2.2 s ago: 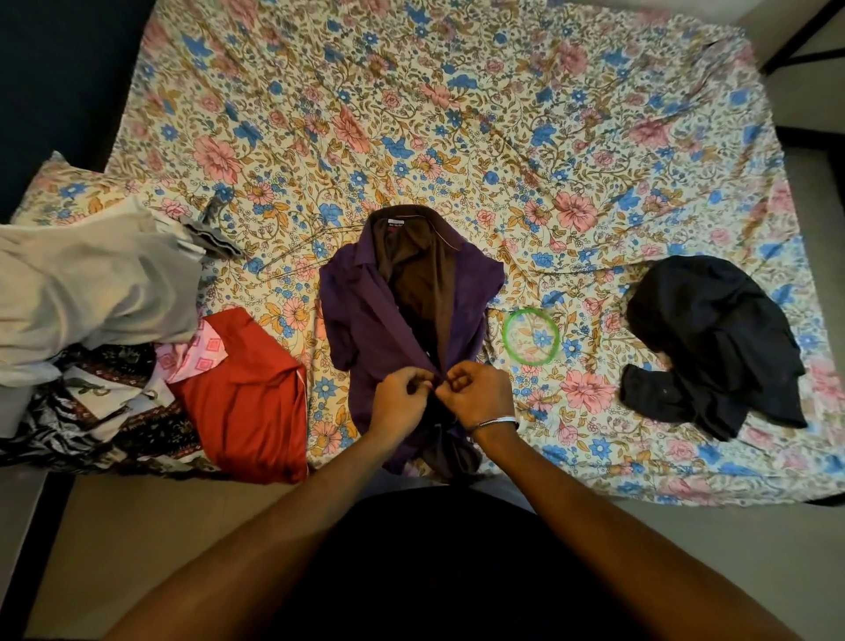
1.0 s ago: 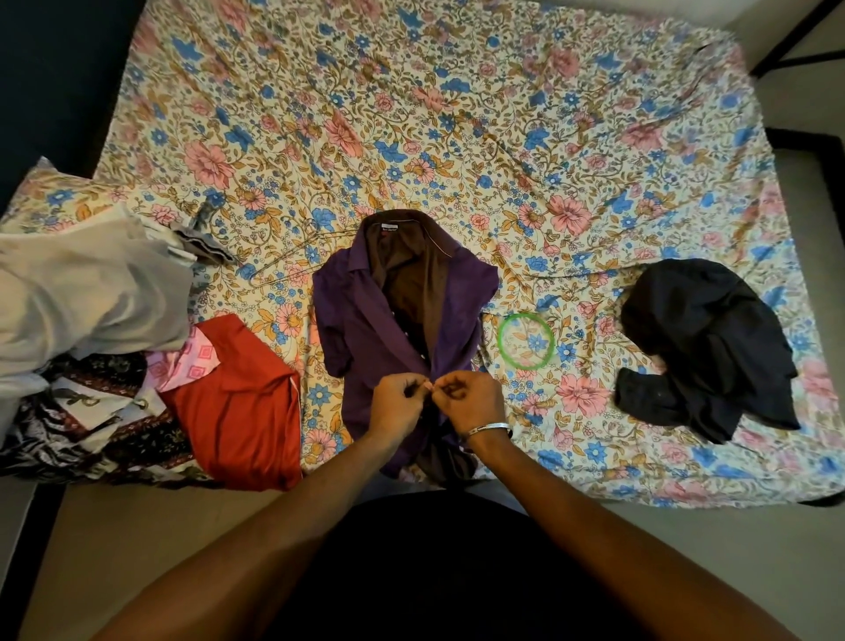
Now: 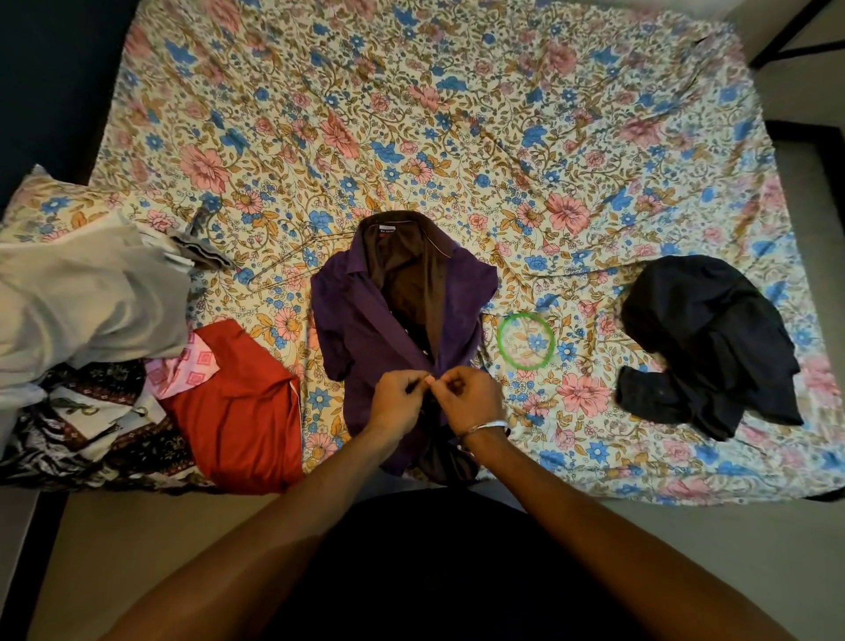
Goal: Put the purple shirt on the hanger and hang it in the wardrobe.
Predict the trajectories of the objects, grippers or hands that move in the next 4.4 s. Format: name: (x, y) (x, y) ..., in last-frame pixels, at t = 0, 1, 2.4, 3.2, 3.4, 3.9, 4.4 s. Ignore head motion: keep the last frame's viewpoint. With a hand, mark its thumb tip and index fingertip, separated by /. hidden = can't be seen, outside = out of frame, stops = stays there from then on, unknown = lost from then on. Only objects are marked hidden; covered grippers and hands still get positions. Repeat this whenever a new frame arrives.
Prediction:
left hand: (427, 381)/(438, 389) (424, 373)/(425, 377) (425, 374)/(422, 376) (421, 377)/(417, 371) (423, 381)/(420, 371) (426, 363)/(430, 374) (423, 363)/(430, 376)
right hand: (432, 380)/(438, 394) (421, 383)/(428, 385) (432, 382)/(438, 376) (427, 382)/(433, 377) (427, 382)/(435, 380) (426, 368)/(428, 367) (435, 365)/(433, 360)

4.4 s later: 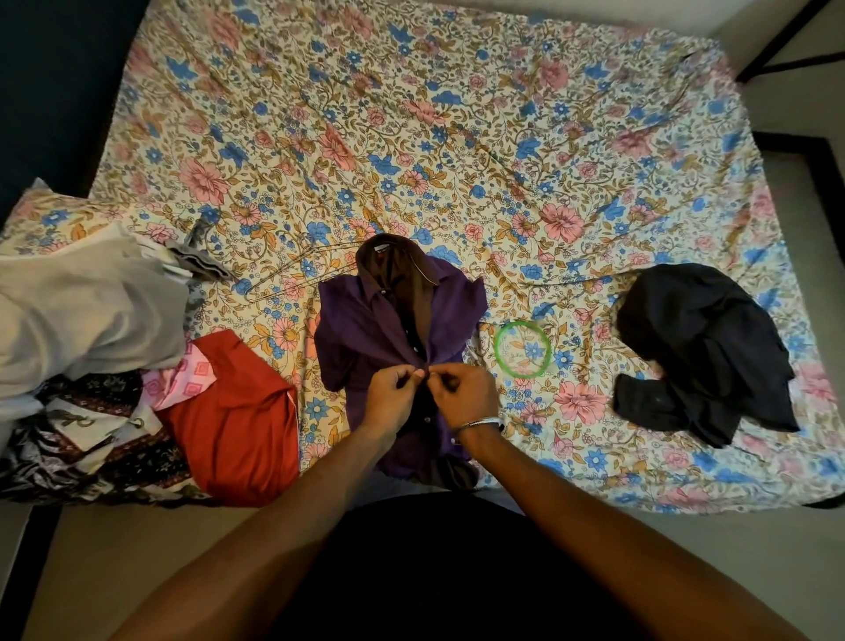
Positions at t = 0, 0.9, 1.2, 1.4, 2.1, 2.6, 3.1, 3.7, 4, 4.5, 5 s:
left hand: (420, 372)/(427, 385) (423, 374)/(423, 385) (418, 367)/(425, 378) (417, 369)/(426, 381) (399, 382)/(400, 376) (416, 377)/(419, 379) (414, 368)/(415, 369) (414, 365)/(413, 376) (413, 371)/(419, 374) (412, 367)/(423, 376) (423, 373)/(425, 373)
right hand: (432, 373)/(430, 369) (423, 380)/(426, 384) (423, 377)/(432, 377) (423, 375)/(428, 380) (418, 388)/(429, 379) (417, 367)/(421, 376) (429, 373)/(433, 369) (426, 374)/(425, 373) (424, 372)/(424, 374) (424, 369)/(423, 374) (425, 347)/(428, 362)

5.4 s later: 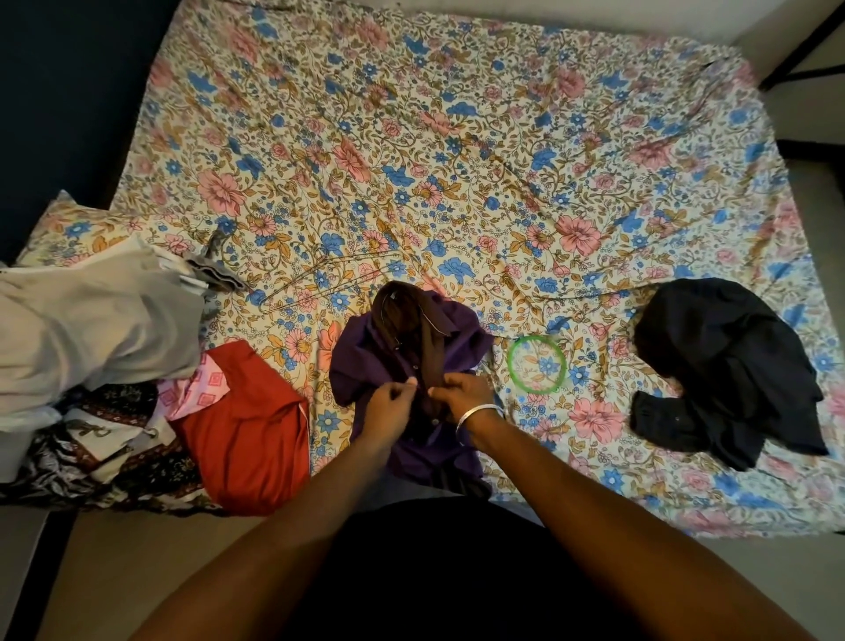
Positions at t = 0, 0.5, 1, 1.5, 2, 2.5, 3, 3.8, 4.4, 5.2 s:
purple shirt: (416, 377) (419, 384) (422, 391) (424, 401) (421, 407) (424, 406) (425, 407) (424, 408) (410, 415) (414, 416)
left hand: (416, 379)/(417, 395) (419, 383)/(422, 381) (431, 355)/(421, 373) (434, 348)/(427, 342) (434, 357)/(424, 347) (423, 373)/(435, 360) (431, 369)/(434, 373) (420, 380)/(430, 386) (389, 377)/(394, 378) (400, 385)/(390, 380)
right hand: (427, 399)/(425, 391) (439, 378)/(439, 378) (433, 364)/(443, 361) (435, 361)/(440, 362) (445, 366)/(443, 368) (435, 378)/(440, 376) (430, 370)/(443, 378) (438, 384)/(436, 391) (421, 380)/(420, 372) (442, 374)/(438, 371)

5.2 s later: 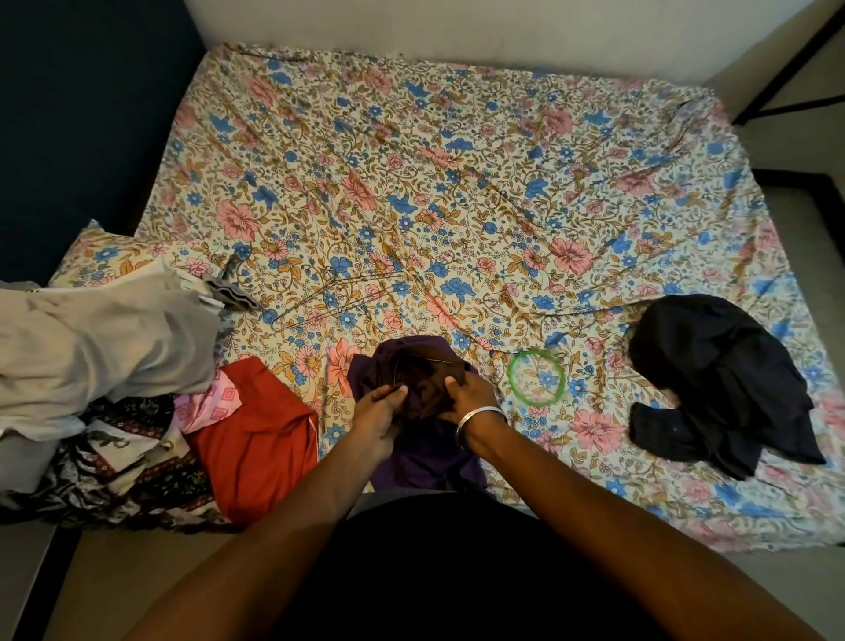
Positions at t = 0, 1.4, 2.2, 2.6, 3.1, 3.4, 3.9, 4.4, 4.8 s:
left hand: (408, 391)/(398, 387) (413, 402)/(417, 395) (387, 395)/(383, 402) (420, 385)/(417, 386) (419, 389)/(417, 388) (420, 390)/(419, 386) (414, 399)/(422, 397) (419, 389)/(430, 395) (440, 411)/(448, 408)
right hand: (446, 381)/(443, 378) (419, 414)/(424, 405) (444, 387)/(450, 388) (424, 394)/(432, 386) (422, 400)/(430, 391) (424, 399)/(431, 390) (421, 401)/(425, 402) (425, 391)/(427, 395) (475, 396)/(469, 388)

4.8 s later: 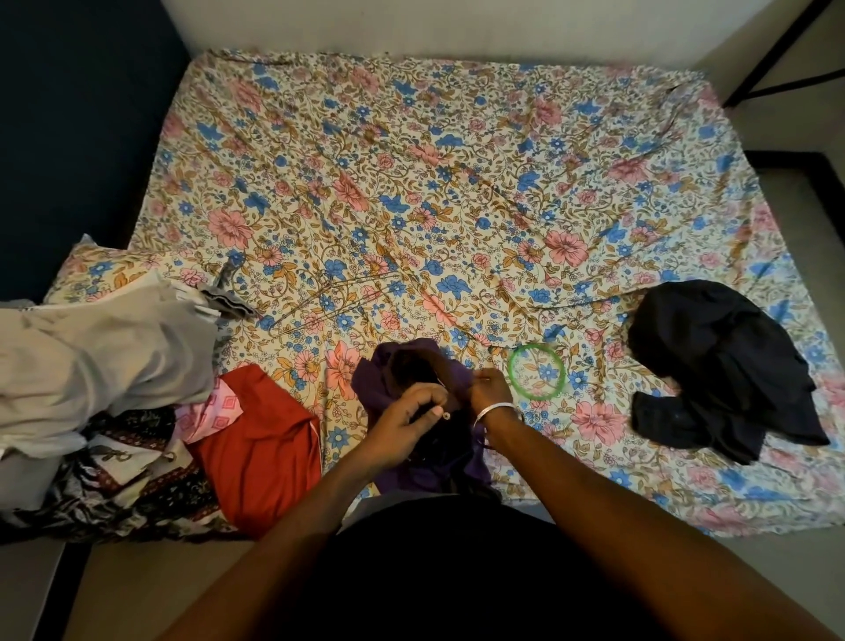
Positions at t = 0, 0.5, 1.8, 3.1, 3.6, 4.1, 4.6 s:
purple shirt: (425, 426) (426, 412) (426, 370) (455, 396) (441, 364) (445, 382) (447, 374)
left hand: (439, 411)/(447, 408) (403, 370)/(372, 350) (407, 195)/(420, 225) (395, 261)/(380, 265) (399, 375)/(382, 367) (398, 406)/(391, 403) (367, 399)/(358, 393)
right hand: (474, 394)/(468, 386) (444, 369)/(443, 369) (444, 346)/(447, 339) (545, 313)/(543, 312) (473, 378)/(483, 371) (473, 421)/(478, 421) (452, 373)/(465, 387)

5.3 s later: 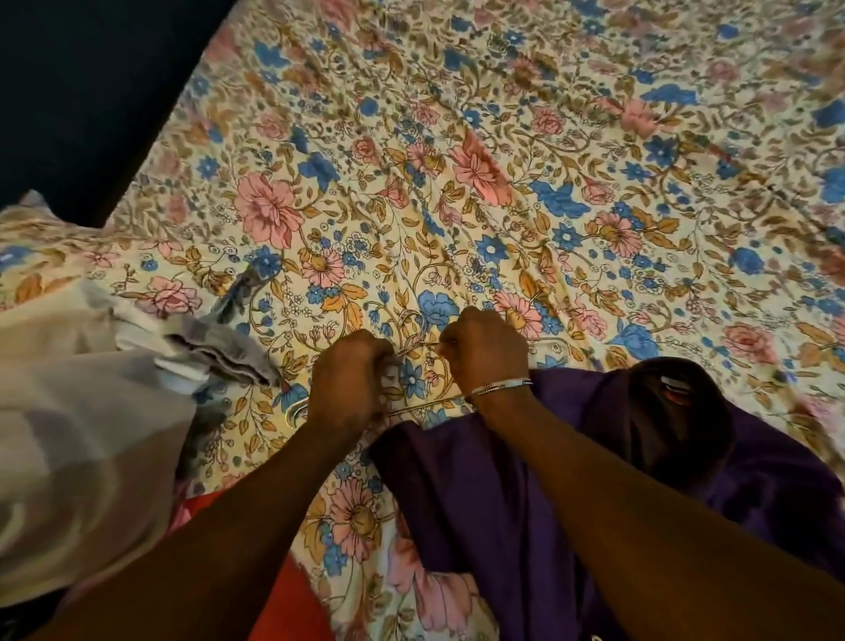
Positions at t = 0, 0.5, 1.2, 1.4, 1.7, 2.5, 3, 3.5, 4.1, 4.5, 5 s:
purple shirt: (621, 515) (621, 515) (628, 579) (630, 582) (633, 584) (606, 603) (597, 590) (601, 602) (600, 609) stops
metal wire hanger: (412, 370) (480, 387) outside outside outside (618, 438) (641, 454) (648, 473) (637, 466) (622, 455) (598, 477)
left hand: (383, 359)/(394, 351) (460, 378)/(455, 357) (589, 462)/(571, 465) (640, 478)/(567, 448) (666, 484)/(603, 423) (611, 509)/(596, 485) (679, 485)/(695, 457) (626, 510)/(604, 512) (641, 520)/(674, 479) (721, 526)/(741, 411) (614, 525)/(691, 484)
right hand: (441, 338)/(447, 340) (532, 361)/(523, 369) outside outside outside (613, 395)/(612, 400) (706, 500)/(757, 480) (816, 520)/outside (783, 515)/(766, 497) (767, 513)/(746, 490) (810, 521)/(804, 508)

